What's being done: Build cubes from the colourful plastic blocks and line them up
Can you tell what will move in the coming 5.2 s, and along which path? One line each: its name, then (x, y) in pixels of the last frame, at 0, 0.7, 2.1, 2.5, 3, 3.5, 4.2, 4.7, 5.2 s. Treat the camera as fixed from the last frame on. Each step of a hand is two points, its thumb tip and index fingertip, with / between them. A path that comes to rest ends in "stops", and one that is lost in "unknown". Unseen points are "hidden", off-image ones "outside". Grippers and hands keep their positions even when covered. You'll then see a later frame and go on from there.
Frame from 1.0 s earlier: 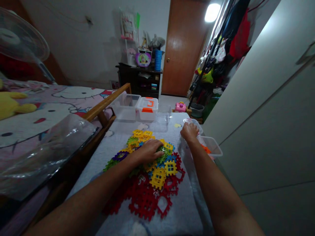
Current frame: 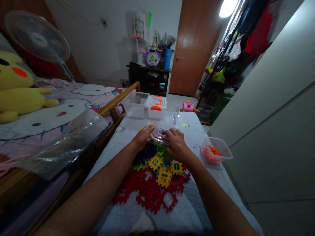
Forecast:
small clear plastic box: (160, 137) (163, 140) (163, 141) (159, 142) (157, 143) (152, 141) (140, 126) (155, 143) (156, 142)
clear lid with handle: (160, 134) (163, 137) (164, 139) (160, 139) (159, 140) (171, 145) (171, 140) (158, 139) (157, 139)
bunch of purple blocks: (160, 138) (163, 138) (163, 141) (160, 140) (158, 141) (151, 144) (157, 154) stops
left hand: (156, 126)/(157, 127) (152, 130)/(155, 129) (158, 151)/(158, 129) (153, 149)/(157, 129) (150, 147)/(156, 129) (143, 145)/(156, 136) (140, 139)/(132, 118) (155, 153)/(151, 130) (156, 153)/(153, 130)
right hand: (171, 147)/(162, 135) (176, 131)/(176, 134) (177, 140)/(176, 136) (166, 147)/(165, 146) (169, 149)/(166, 149) (179, 141)/(178, 142) (179, 138)/(175, 136) (172, 135)/(165, 131) (167, 133)/(160, 131)

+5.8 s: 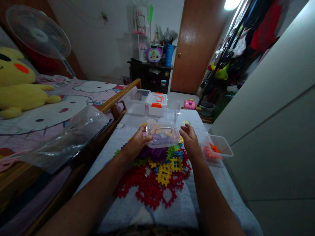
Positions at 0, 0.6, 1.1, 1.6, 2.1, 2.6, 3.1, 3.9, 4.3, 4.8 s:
small clear plastic box: (162, 136) (164, 135) (167, 130) (184, 123) (187, 121) (189, 119) (188, 117) (188, 114) (188, 114) (186, 116)
clear lid with handle: (163, 134) (164, 133) (167, 127) (184, 120) (187, 118) (190, 116) (189, 114) (189, 111) stops
right hand: (180, 130)/(182, 124) (176, 133)/(177, 126) (179, 131)/(180, 128) (188, 127)/(190, 132) unknown

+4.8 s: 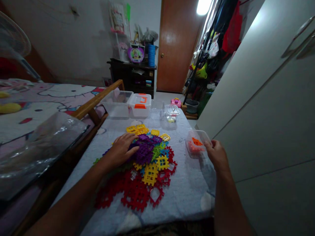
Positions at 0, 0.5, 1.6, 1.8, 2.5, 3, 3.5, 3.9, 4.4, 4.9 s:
lidless clear plastic tub: (198, 143) (181, 136) (141, 140) (138, 141) (184, 128) (185, 126) (187, 124) (188, 123) stops
bunch of orange blocks: (195, 145) (180, 137) (144, 142) (142, 143) (133, 148) (130, 146) (132, 147) (131, 146) (136, 145) (143, 140)
left hand: (139, 146)/(139, 139) (135, 153)/(134, 145) (134, 152)/(128, 135) (134, 154)/(126, 135) (133, 153)/(129, 140) (131, 151)/(128, 141) (133, 153)/(132, 143) (131, 153)/(130, 142) (138, 163)/(137, 144) (138, 152)/(145, 146)
right hand: (206, 140)/(209, 140) (188, 135)/(190, 137) (144, 154)/(141, 131) (142, 155)/(142, 131) (193, 127)/(192, 127) unknown

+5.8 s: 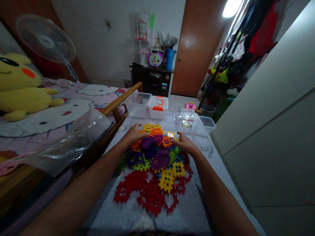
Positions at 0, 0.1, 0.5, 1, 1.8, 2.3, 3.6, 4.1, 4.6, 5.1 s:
pile of colourful plastic blocks: (155, 164) (155, 164) (156, 162) (158, 161) (158, 163) (158, 165) (155, 163) (158, 161) (160, 158) (163, 155)
left hand: (149, 134)/(142, 126) (151, 136)/(144, 128) (157, 144)/(156, 131) (163, 143)/(164, 127) (167, 134)/(163, 124) (162, 136)/(166, 135) (147, 200)/(151, 161) (156, 181)/(159, 150) (158, 172)/(162, 146) (164, 164)/(170, 141)
right hand: (171, 141)/(175, 133) (168, 143)/(173, 134) (162, 149)/(165, 132) (171, 140)/(171, 135) (186, 143)/(186, 141) (181, 147)/(185, 136) (176, 188)/(177, 152) (177, 173)/(175, 150) (174, 167)/(177, 145) (173, 163)/(173, 142)

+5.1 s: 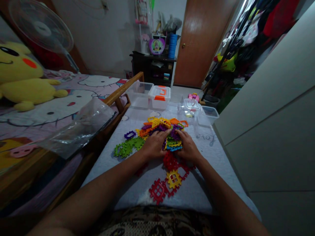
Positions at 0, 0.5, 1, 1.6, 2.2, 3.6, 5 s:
pile of colourful plastic blocks: (165, 143) (165, 140) (162, 145) (156, 145) (156, 145) (159, 151) (158, 153)
left hand: (166, 151)/(172, 130) (166, 136)/(166, 118) (157, 138)/(156, 126) (158, 203)/(167, 177) (158, 177)/(161, 170) (160, 137)/(163, 123) (152, 137)/(155, 130)
right hand: (175, 150)/(174, 130) (171, 137)/(173, 121) (173, 125)/(178, 123) (169, 148)/(164, 137) (170, 141)/(165, 137) (169, 126)/(167, 123) (155, 125)/(155, 120)

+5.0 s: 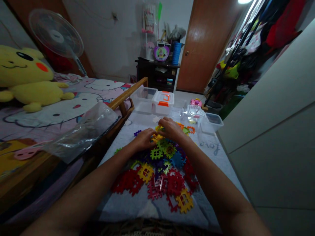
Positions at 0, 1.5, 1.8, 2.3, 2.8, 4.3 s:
pile of colourful plastic blocks: (161, 160) (164, 161) (161, 161) (159, 159) (159, 158) (160, 153)
left hand: (155, 143)/(158, 136) (168, 156)/(173, 135) (157, 147)/(161, 134) (143, 188)/(148, 159) (154, 189)/(160, 168) (148, 139)/(150, 127)
right hand: (159, 131)/(159, 126) (179, 145)/(179, 134) (174, 146)/(171, 136) (178, 163)/(178, 143) (181, 200)/(179, 168) (176, 146)/(174, 134)

